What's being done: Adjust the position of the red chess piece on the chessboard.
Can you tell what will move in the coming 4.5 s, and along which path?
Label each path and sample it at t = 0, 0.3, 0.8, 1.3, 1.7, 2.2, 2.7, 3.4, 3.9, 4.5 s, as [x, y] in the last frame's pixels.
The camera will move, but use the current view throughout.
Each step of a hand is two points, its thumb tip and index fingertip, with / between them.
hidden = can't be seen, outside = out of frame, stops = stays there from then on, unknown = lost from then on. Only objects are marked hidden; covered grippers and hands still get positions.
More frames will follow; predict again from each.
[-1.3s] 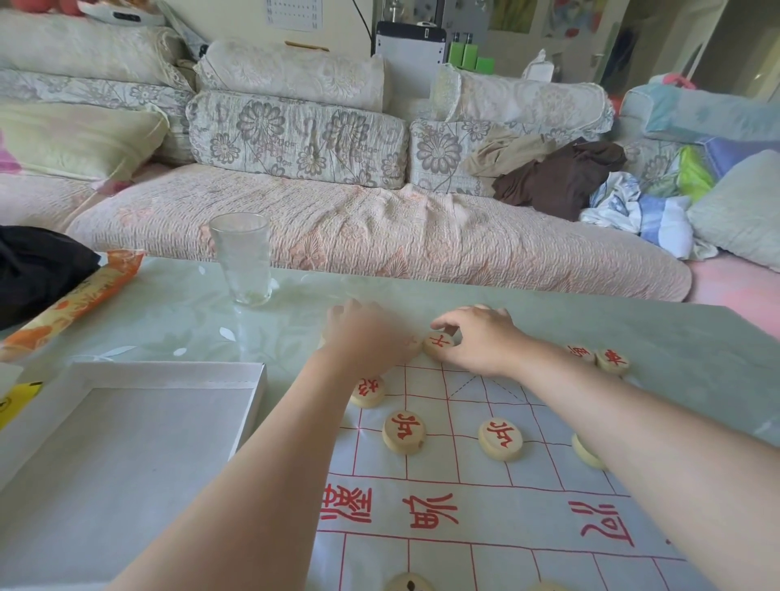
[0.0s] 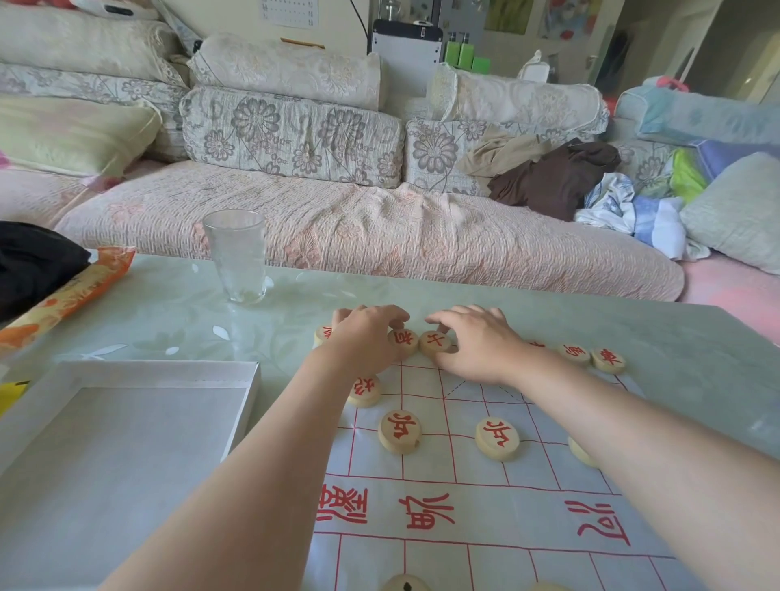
left hand: [413, 335]/[407, 308] [412, 335]/[406, 318] [415, 337]/[407, 315] [436, 324]/[426, 289] [497, 346]/[470, 315] [496, 349]/[476, 322] [488, 346]/[481, 316] [484, 352]/[477, 321] [485, 351]/[478, 324] [487, 347]/[478, 316]
right hand: [428, 346]/[424, 311] [424, 343]/[427, 322] [424, 341]/[429, 322] [518, 321]/[488, 305] [512, 350]/[487, 316] [504, 351]/[488, 320] [500, 347]/[493, 319] [492, 344]/[490, 323] [494, 346]/[492, 321] [499, 347]/[504, 302]

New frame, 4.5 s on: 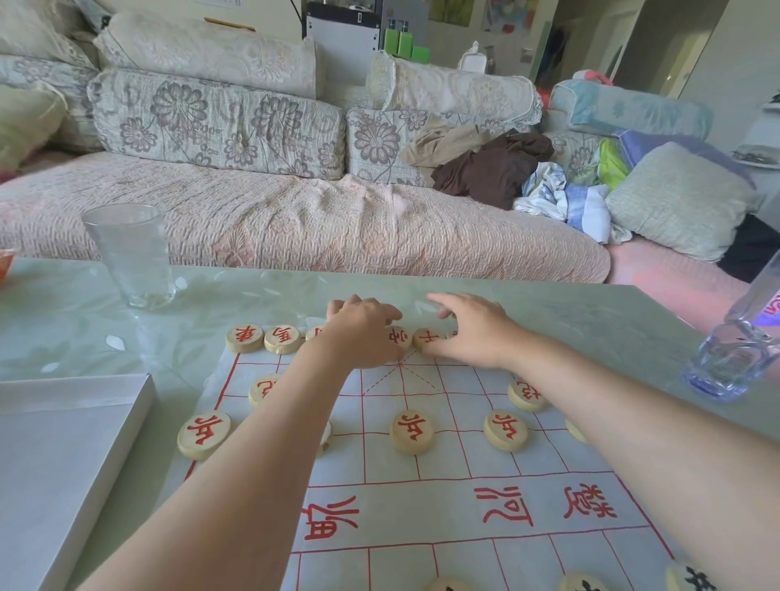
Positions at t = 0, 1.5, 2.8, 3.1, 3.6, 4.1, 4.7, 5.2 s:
left hand: [410, 339]/[403, 308] [483, 345]/[468, 319] [482, 341]/[466, 319] [490, 343]/[475, 312] [517, 340]/[500, 322] stops
right hand: [421, 338]/[428, 292] [502, 342]/[493, 310] [491, 343]/[486, 319] [543, 332]/[525, 300] [538, 346]/[519, 318] [525, 339]/[523, 311] stops

